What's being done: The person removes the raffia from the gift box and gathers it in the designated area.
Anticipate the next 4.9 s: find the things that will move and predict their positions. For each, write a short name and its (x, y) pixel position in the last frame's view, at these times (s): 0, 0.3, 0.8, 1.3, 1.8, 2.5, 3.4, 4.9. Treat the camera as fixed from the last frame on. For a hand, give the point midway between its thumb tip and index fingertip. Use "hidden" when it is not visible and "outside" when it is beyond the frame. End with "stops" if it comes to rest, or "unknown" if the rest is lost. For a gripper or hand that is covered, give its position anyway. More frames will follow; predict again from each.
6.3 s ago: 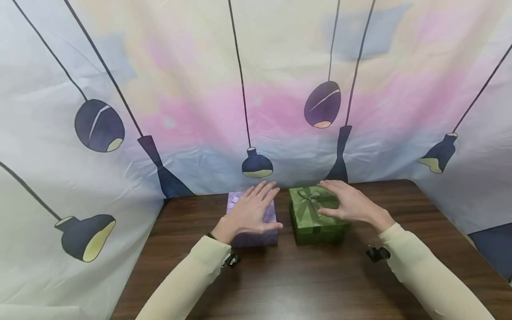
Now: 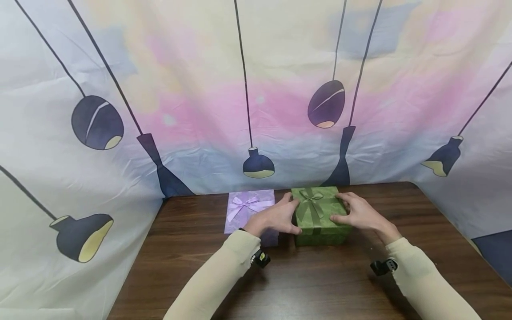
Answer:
green gift box lid with bow: (320, 208) (321, 208) (321, 206) (322, 204) (323, 207) (324, 209) (325, 215) (325, 223)
left hand: (295, 215) (296, 214) (295, 213) (296, 211) (298, 214) (297, 218) (296, 225) (295, 233)
right hand: (327, 205) (329, 204) (328, 203) (329, 202) (331, 204) (332, 206) (333, 211) (334, 220)

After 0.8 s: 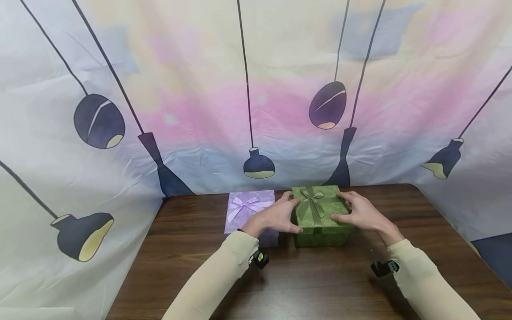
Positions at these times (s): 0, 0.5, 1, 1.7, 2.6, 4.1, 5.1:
green gift box lid with bow: (321, 207) (322, 205) (323, 207) (324, 210) (325, 216) (325, 223) (333, 238)
left hand: (296, 214) (296, 212) (298, 215) (297, 218) (296, 226) (295, 233) (303, 249)
right hand: (329, 204) (329, 202) (332, 205) (333, 206) (334, 212) (335, 220) (345, 228)

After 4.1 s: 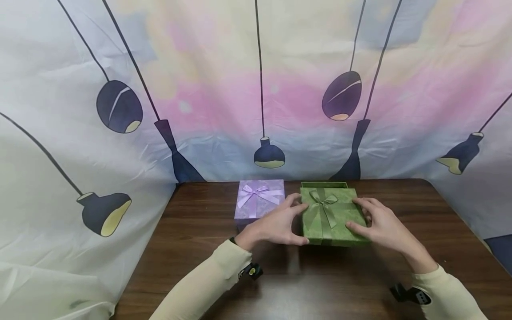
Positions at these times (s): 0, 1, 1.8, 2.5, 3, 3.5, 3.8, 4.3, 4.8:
green gift box lid with bow: (334, 214) (341, 228) (345, 238) (348, 243) (347, 247) (349, 251) (349, 255) (348, 258) (347, 266)
left hand: (303, 222) (310, 238) (311, 248) (314, 254) (314, 258) (316, 264) (315, 267) (315, 271) (315, 278)
right hand: (343, 212) (353, 219) (356, 227) (359, 233) (358, 236) (360, 241) (359, 245) (358, 248) (358, 256)

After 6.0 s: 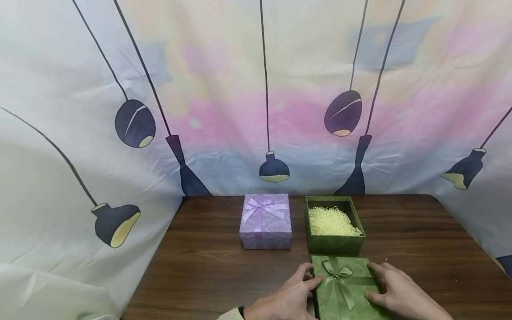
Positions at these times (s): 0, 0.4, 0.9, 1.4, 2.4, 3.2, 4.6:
left hand: (320, 300) (321, 303) (321, 303) (319, 304) (318, 305) (315, 285) (311, 224)

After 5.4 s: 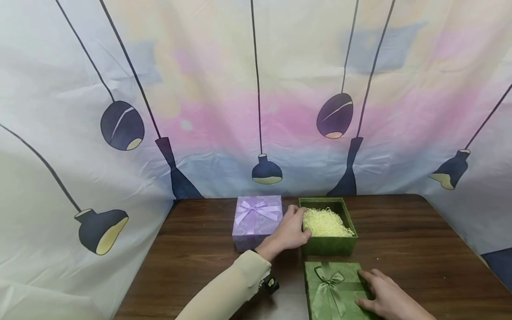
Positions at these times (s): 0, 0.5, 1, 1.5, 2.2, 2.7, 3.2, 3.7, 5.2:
right hand: (349, 288) (349, 288) (349, 288) (349, 288) (349, 287) (348, 287) (348, 287) (349, 288) (344, 241)

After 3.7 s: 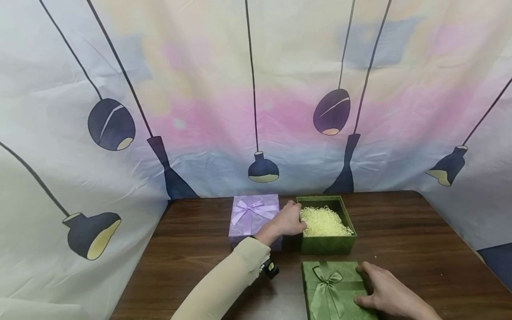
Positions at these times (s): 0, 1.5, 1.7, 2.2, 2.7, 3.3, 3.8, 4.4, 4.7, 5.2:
pale yellow raffia: (323, 222) (323, 222) (323, 222) (323, 222) (323, 222) (323, 222) (314, 221) (313, 223) stops
right hand: (348, 288) (342, 240) (337, 234) (325, 223) (315, 220) (308, 221) (304, 224) (301, 226) stops

